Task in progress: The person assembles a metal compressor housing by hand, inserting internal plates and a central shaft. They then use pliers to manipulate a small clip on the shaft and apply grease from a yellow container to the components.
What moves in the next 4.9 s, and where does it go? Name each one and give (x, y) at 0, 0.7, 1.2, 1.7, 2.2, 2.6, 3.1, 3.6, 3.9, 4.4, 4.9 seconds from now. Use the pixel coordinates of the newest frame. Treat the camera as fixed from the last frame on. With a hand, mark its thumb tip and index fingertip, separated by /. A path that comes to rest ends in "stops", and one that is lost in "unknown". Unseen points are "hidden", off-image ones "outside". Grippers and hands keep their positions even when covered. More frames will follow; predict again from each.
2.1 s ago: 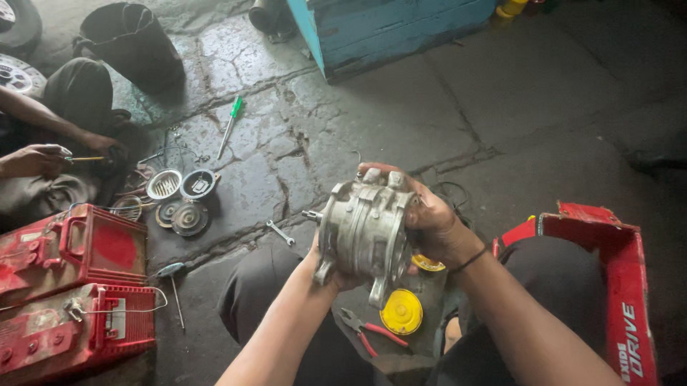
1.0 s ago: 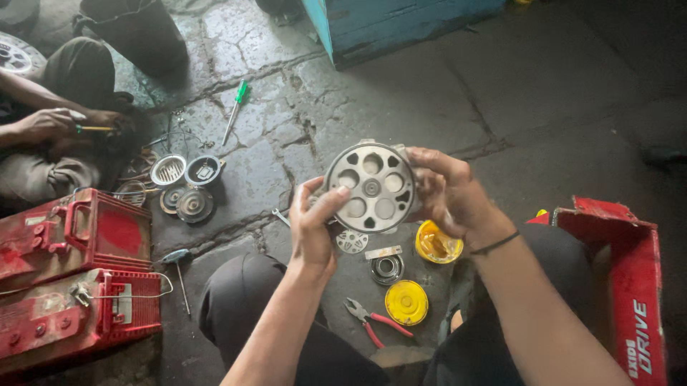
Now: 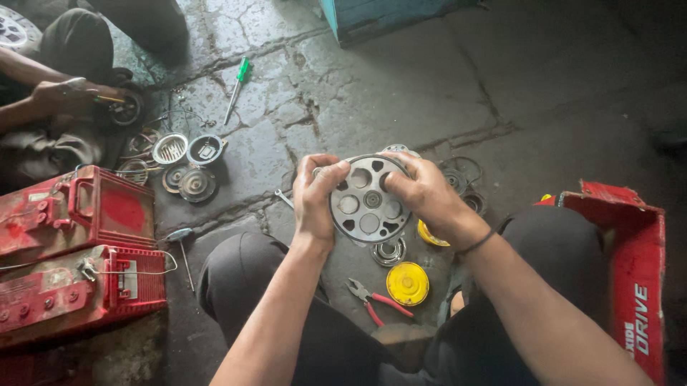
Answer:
silver metal compressor housing: (370, 198) (370, 164) (377, 183) (377, 184) (377, 171) (385, 178) (385, 181) (395, 208) (393, 209) (389, 171) (389, 182)
left hand: (339, 167)/(337, 160) (355, 173)/(346, 158) (356, 187)/(354, 172) (358, 186)/(353, 168) (362, 185)/(350, 166) (369, 193)/(352, 170) (371, 197)/(350, 169) (378, 217)/(358, 178) (375, 209)/(368, 164) (372, 172)/(372, 161) (377, 173)/(363, 164)
right hand: (388, 182)/(369, 165) (397, 162)/(388, 148) (392, 167)/(379, 146) (395, 167)/(395, 150) (410, 160)/(409, 151) (401, 158)/(399, 141) (400, 161)/(398, 147) (401, 210)/(386, 164) (403, 190)/(402, 171) (423, 157)/(430, 147) (410, 171)/(393, 156)

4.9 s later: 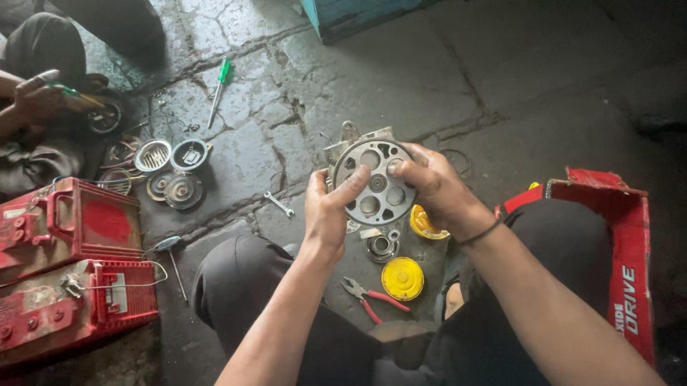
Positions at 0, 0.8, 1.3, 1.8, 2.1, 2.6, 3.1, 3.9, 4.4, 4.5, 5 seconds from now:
silver metal compressor housing: (374, 179) (309, 170) (309, 176) (323, 177) (334, 180) (361, 199) (366, 202) (368, 209) (373, 216) (369, 217) (378, 172)
left hand: (361, 171)/(347, 162) (256, 170)/(304, 146) (256, 171)/(305, 151) (264, 168)/(318, 147) (292, 178)/(329, 157) (336, 197)/(335, 177) (347, 203)/(334, 181) (352, 204)/(333, 182) (355, 210)/(342, 181) (355, 204)/(346, 184) (314, 169)/(341, 167)
right hand: (393, 167)/(376, 153) (438, 124)/(396, 132) (404, 151)/(405, 137) (405, 158)/(402, 134) (407, 149)/(396, 143) (383, 197)/(369, 151) (383, 189)/(371, 161) (381, 189)/(372, 171) (383, 205)/(379, 177) (382, 204)/(379, 177) (412, 165)/(388, 155)

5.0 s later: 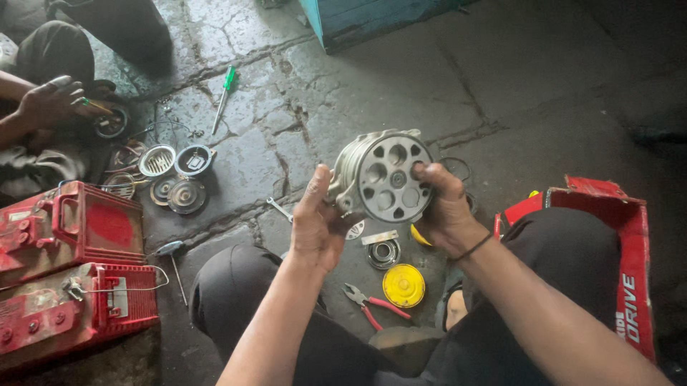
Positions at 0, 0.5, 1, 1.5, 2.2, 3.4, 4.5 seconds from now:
silver metal compressor housing: (384, 176) (376, 177) (372, 196) (376, 205) (383, 213) stops
left hand: (321, 171)/(347, 169) (366, 193)/(342, 176) (351, 201)/(334, 173) (351, 202)/(346, 179) (371, 209)/(352, 184) (354, 204)/(347, 182) (351, 206)/(346, 183)
right hand: (419, 169)/(395, 159) (400, 176)/(389, 174) (401, 184)/(389, 157) (396, 193)/(386, 170) (388, 187)/(377, 173) (393, 177)/(382, 164) (411, 189)/(389, 159)

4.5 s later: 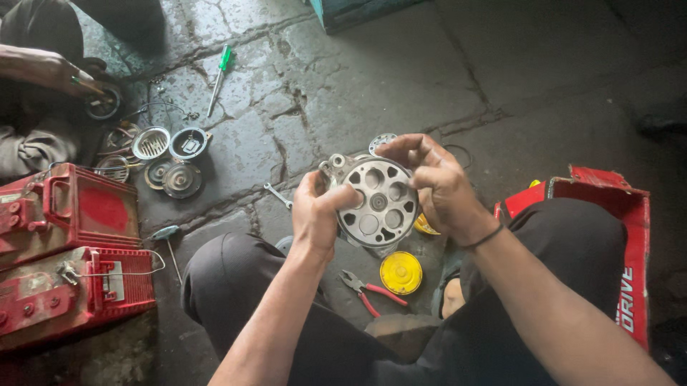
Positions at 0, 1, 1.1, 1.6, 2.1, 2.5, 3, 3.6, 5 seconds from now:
silver metal compressor housing: (375, 199) (346, 194) (346, 194) (343, 195) (369, 216) (391, 154) (388, 178) (384, 181) (384, 190)
left hand: (348, 193)/(343, 170) (350, 196)/(321, 161) (350, 197)/(320, 162) (346, 194)/(309, 156) (344, 200)/(350, 170) (364, 174)/(348, 150) (377, 199)/(345, 145) (369, 200)/(343, 152) (375, 206)/(344, 152)
right hand: (409, 177)/(387, 145) (387, 257)/(385, 247) (386, 257)/(385, 247) (388, 229)/(386, 209) (396, 218)/(366, 181) (412, 169)/(396, 145) (411, 173)/(389, 152) (409, 177)/(389, 161) (407, 170)/(388, 173)

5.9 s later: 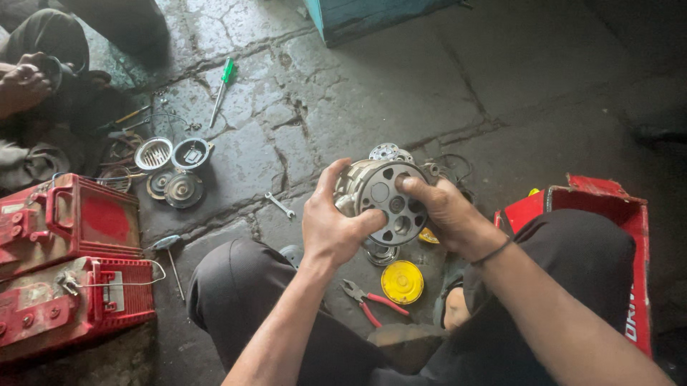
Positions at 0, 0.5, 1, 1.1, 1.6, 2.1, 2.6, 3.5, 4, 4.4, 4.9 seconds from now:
silver metal compressor housing: (383, 199) (383, 198) (392, 228) (401, 243) (389, 213) (382, 189) (379, 198) (378, 188) (380, 191) (370, 190) (360, 187)
left hand: (379, 216)/(348, 162) (377, 213)/(348, 162) (373, 234)/(371, 180) (381, 248)/(381, 190) (372, 205)/(336, 150) (361, 188)/(364, 181) (374, 203)/(362, 178) (363, 196)/(361, 179) (361, 202)/(354, 178) (347, 199)/(350, 178) (338, 197)/(344, 177)
right hand: (404, 183)/(386, 182) (404, 183)/(386, 168) (408, 215)/(391, 184) (405, 237)/(382, 195) (405, 189)/(395, 178) (407, 168)/(404, 163) (400, 181)/(400, 170) (381, 164)/(385, 122) (365, 126)/(368, 86) (446, 118)/(449, 106) (418, 134)/(400, 143)

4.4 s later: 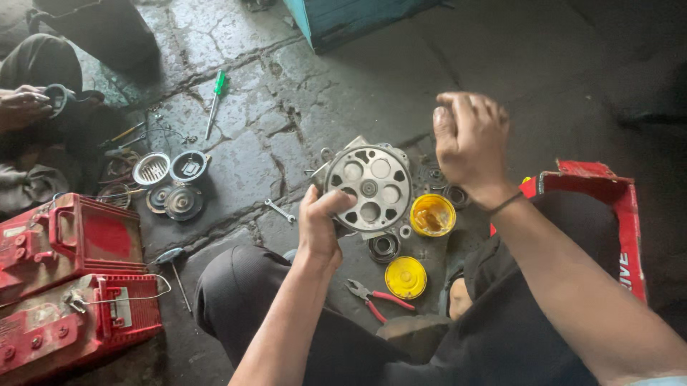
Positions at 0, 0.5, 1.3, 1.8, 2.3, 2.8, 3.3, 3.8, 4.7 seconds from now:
left hand: (346, 198)/(347, 177) (336, 196)/(342, 176) (343, 200)/(338, 177) (337, 197)/(338, 175) (339, 195)/(332, 175) (357, 203)/(341, 176) (357, 203)/(346, 180) (338, 198)/(336, 181) (340, 198)/(332, 177)
right hand: (439, 115)/(440, 103) (412, 131)/(395, 141) (385, 172)/(381, 148) (387, 188)/(372, 158) (383, 186)/(373, 159) (373, 176)/(381, 140) (370, 176)/(382, 133) (382, 167)/(377, 158) (383, 195)/(376, 165)

